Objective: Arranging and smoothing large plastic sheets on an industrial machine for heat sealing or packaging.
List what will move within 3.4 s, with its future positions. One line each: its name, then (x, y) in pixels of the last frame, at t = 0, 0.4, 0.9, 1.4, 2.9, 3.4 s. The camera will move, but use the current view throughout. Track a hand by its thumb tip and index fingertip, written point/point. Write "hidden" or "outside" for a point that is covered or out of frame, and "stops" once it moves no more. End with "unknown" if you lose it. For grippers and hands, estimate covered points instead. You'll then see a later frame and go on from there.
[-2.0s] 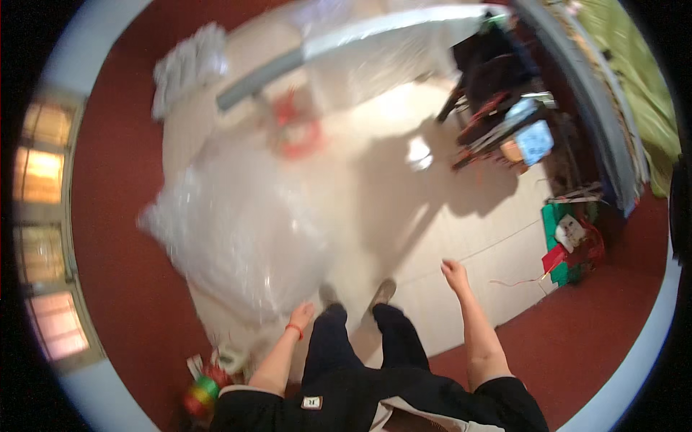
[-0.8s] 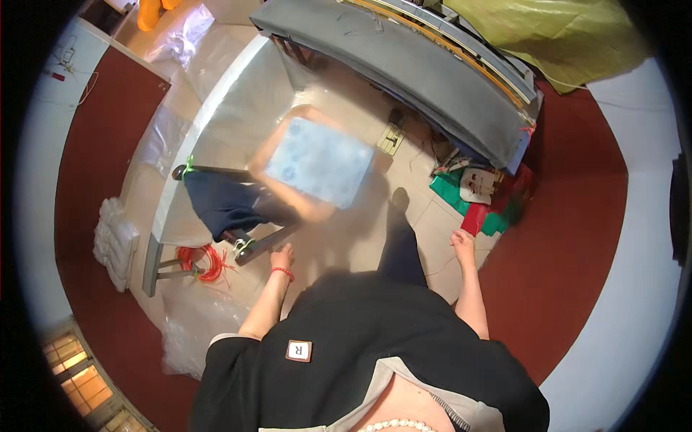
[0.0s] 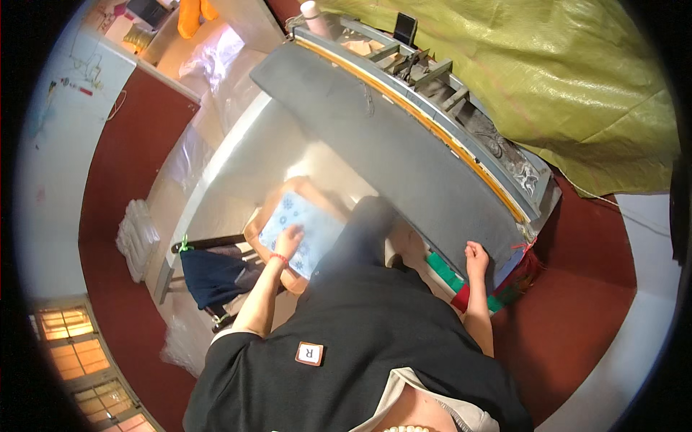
metal-framed eyeglasses: (369, 102) (369, 102) (369, 102) (369, 102) (327, 162) (245, 170)
left hand: (303, 233)/(304, 227) (315, 123)/(319, 119) (312, 34)/(294, 22) (330, 14)/(316, 4) (292, 148)/(297, 149) (220, 175)/(218, 172)
right hand: (470, 248)/(470, 243) (447, 217)/(447, 213) (383, 126)/(384, 124) (390, 136)/(390, 132) (344, 156)/(346, 161) (265, 218)/(276, 207)

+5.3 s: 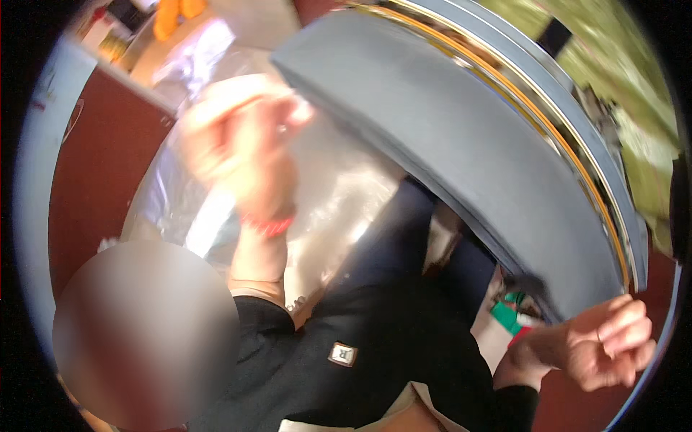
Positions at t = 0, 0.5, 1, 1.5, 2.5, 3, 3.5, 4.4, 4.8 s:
large clear plastic sheet: (330, 194) (297, 187) (297, 194) (324, 190) (435, 260) (455, 175) (469, 207) (494, 194) (431, 173)
left hand: (258, 102)/(250, 92) (248, 146)/(250, 145) (378, 248)/(380, 244) (430, 205)/(433, 180) (389, 229)/(397, 215) outside (371, 57)/(355, 48) (319, 30)/(319, 15) (286, 51)/(282, 31)
right hand: (630, 375)/(631, 350) (499, 208)/(502, 212) (381, 198)/(373, 167) (468, 215)/(470, 224) (597, 366)/(600, 360) (595, 315)/(594, 312) (602, 330)/(605, 323) (584, 318)/(596, 318) (594, 266)/(602, 263)

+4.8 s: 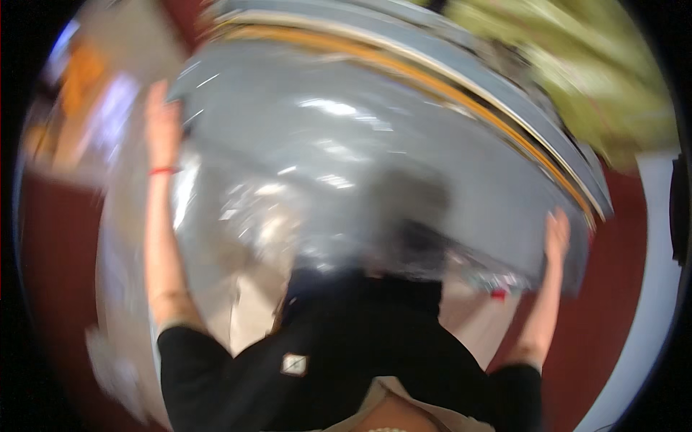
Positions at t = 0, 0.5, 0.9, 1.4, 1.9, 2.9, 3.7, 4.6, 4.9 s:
large clear plastic sheet: (346, 178) (324, 167) (309, 177) (317, 276) (465, 241) (469, 232) (515, 239) (480, 236) (466, 246)
long roll of plastic film: (185, 194) (165, 281) (155, 296) hidden hidden hidden hidden hidden hidden
left hand: (172, 103)/(164, 84) (157, 329)/(154, 333) (143, 361)/(142, 358) (272, 138)/(340, 95) (292, 28)/(300, 31) (305, 90)/(300, 98) (306, 84)/(306, 94) (339, 112)/(329, 117) (339, 115)/(329, 119)
right hand: (551, 216)/(559, 209) (564, 178)/(577, 165) (552, 169)/(560, 156) (306, 285)/(284, 235) (568, 276)/(565, 277) (557, 246)/(570, 244) (625, 255)/(620, 251) (580, 254)/(582, 252) (557, 291)/(559, 289)

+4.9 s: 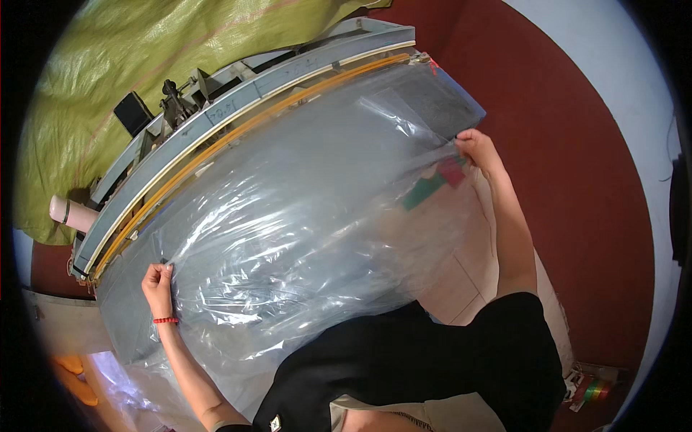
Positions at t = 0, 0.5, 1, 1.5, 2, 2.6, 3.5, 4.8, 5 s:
large clear plastic sheet: (308, 238) (305, 220) (290, 218) (250, 285) (239, 288) (247, 294) (257, 230) (242, 240) (237, 247)
left hand: (168, 265)/(167, 273) (167, 264)/(165, 274) (157, 263)/(159, 271) (146, 334)/(147, 329) (147, 321)/(140, 309) (138, 304)/(131, 299) (95, 281)/(98, 281) (105, 276)/(108, 277) (115, 263)/(121, 267)
right hand: (457, 142)/(458, 138) (401, 108)/(412, 107) (391, 98)/(396, 94) (463, 86)/(468, 85) (458, 83)/(463, 84) (486, 79)/(483, 81) (450, 65)/(449, 67) (432, 57)/(432, 59) (447, 58)/(451, 55)

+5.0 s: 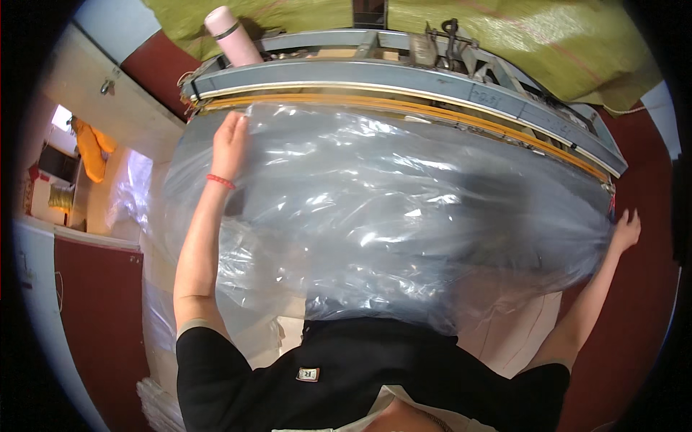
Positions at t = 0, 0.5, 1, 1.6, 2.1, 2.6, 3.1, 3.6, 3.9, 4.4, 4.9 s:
large clear plastic sheet: (389, 211) (334, 227) (349, 242) (329, 235) (350, 243) (329, 235) (344, 223) (357, 229) (386, 228) (427, 205) (419, 211)
left hand: (244, 118)/(246, 126) (232, 149)/(221, 132) (292, 167)/(289, 164) (135, 160)/(132, 161) (171, 198)/(171, 187) (104, 161)/(104, 160) (198, 151)/(190, 143) (258, 138)/(258, 132) (253, 126)/(252, 126) (222, 104)/(224, 110) (217, 104)/(221, 113)
right hand: (624, 205)/(627, 204) (301, 138)/(311, 135) (411, 144)/(416, 143) (601, 216)/(601, 220) (601, 223)/(602, 226) (603, 224)/(603, 228) (604, 227)/(604, 232) (622, 246)/(619, 244) (628, 241)/(624, 236) (594, 168)/(593, 173) (604, 176)/(603, 176)

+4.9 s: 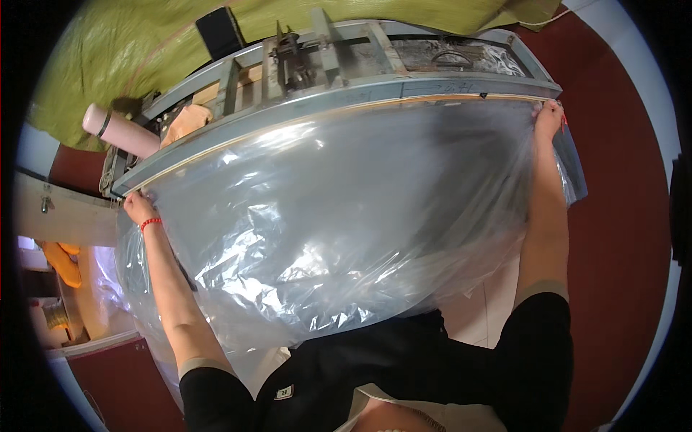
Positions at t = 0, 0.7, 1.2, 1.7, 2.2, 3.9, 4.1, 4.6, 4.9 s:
large clear plastic sheet: (341, 221) (265, 269) (314, 267) (341, 250) (320, 283) (330, 234) (350, 224) (355, 208) (353, 213)
left hand: (134, 186)/(141, 193) (112, 248)/(102, 243) (231, 255)/(227, 250) (136, 268)/(130, 249) (156, 300)/(159, 291) (174, 189)/(172, 189) (143, 193)/(145, 195) (141, 181)/(143, 187) (132, 196)/(135, 191)
right hand: (547, 101)/(545, 100) (193, 225)/(201, 205) (449, 142)/(451, 143) (556, 152)/(559, 156) (557, 151)/(559, 153) (595, 163)/(589, 159) (555, 117)/(552, 119) (538, 100)/(540, 105) (553, 100)/(554, 100)

